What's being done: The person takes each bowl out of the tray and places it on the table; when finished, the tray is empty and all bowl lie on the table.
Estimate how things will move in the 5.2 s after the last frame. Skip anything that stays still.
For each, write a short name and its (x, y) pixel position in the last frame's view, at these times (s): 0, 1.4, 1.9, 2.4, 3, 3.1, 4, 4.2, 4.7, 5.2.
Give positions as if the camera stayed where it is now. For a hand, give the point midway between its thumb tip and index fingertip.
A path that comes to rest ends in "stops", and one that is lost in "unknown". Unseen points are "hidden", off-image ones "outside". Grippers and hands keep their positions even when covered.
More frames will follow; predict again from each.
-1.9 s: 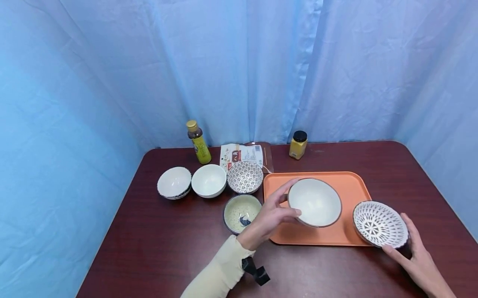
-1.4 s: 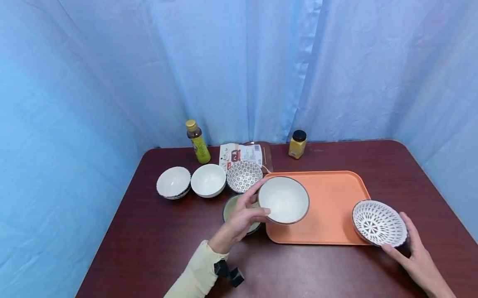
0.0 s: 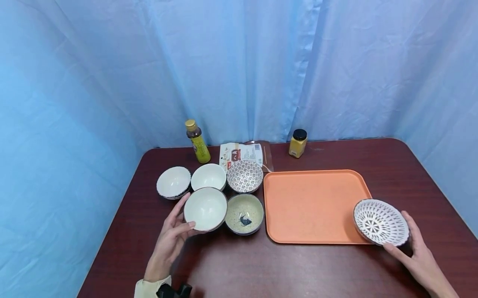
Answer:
white bowl with dark rim: (205, 209) (203, 217) stops
left hand: (197, 207) (195, 215) (193, 214) (179, 207) (228, 199) (247, 202) (339, 213) (347, 210) (366, 212) (369, 211)

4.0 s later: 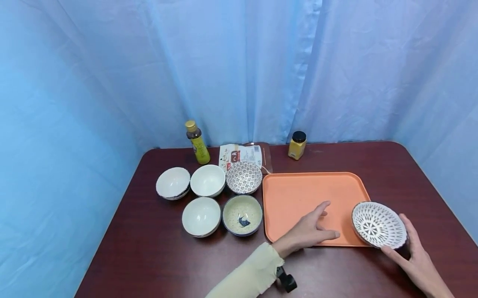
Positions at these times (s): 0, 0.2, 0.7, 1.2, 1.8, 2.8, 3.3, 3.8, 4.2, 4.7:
white bowl with radial dash pattern: (379, 225) (379, 226) (379, 225) (379, 225) (370, 220) (328, 210) (295, 206) (250, 199) (222, 202) (181, 203)
left hand: (337, 215) (345, 212) (364, 214) (367, 213) (359, 210) (319, 200) (285, 196) (241, 192) (213, 197) (174, 200)
right hand: (394, 226) (395, 225) (394, 225) (394, 226) (393, 225) (381, 227) stops

